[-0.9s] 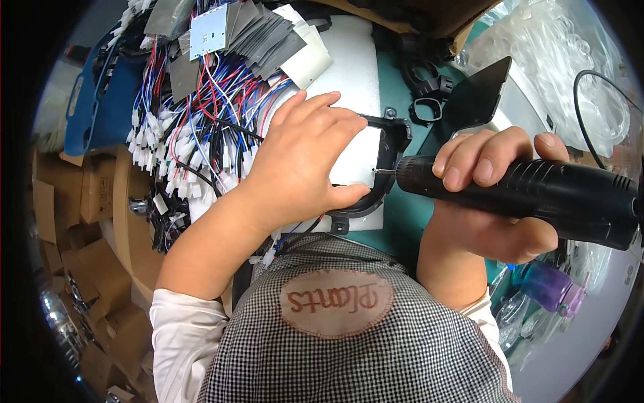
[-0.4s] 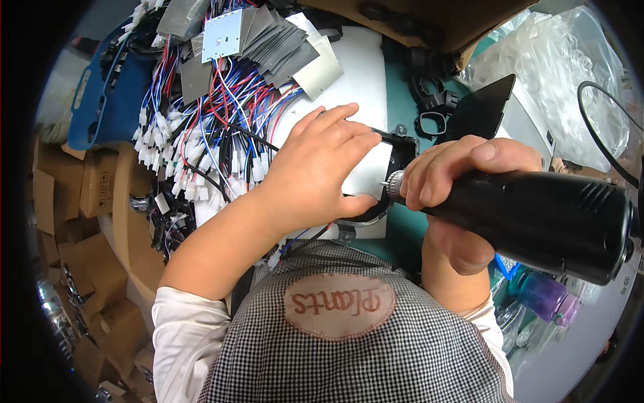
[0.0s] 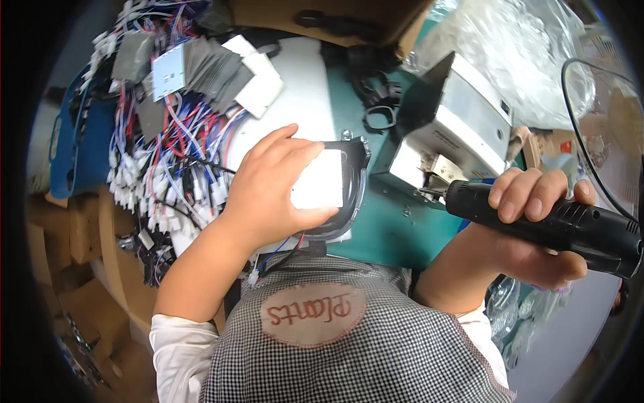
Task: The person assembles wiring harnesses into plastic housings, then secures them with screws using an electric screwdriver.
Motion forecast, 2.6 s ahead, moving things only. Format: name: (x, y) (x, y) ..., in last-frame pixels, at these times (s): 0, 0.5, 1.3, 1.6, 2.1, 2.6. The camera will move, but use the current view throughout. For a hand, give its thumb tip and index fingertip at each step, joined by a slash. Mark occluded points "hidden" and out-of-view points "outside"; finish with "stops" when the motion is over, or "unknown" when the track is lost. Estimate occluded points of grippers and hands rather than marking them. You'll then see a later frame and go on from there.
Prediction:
black electric screwdriver: (543, 220) (538, 219) (533, 230) (535, 225) (510, 220) (436, 203)
right hand: (569, 300)/(587, 177) (550, 278)/(564, 180) (533, 296)/(561, 189) (532, 287)/(551, 181) (536, 297)/(541, 161) (484, 304)/(459, 119)

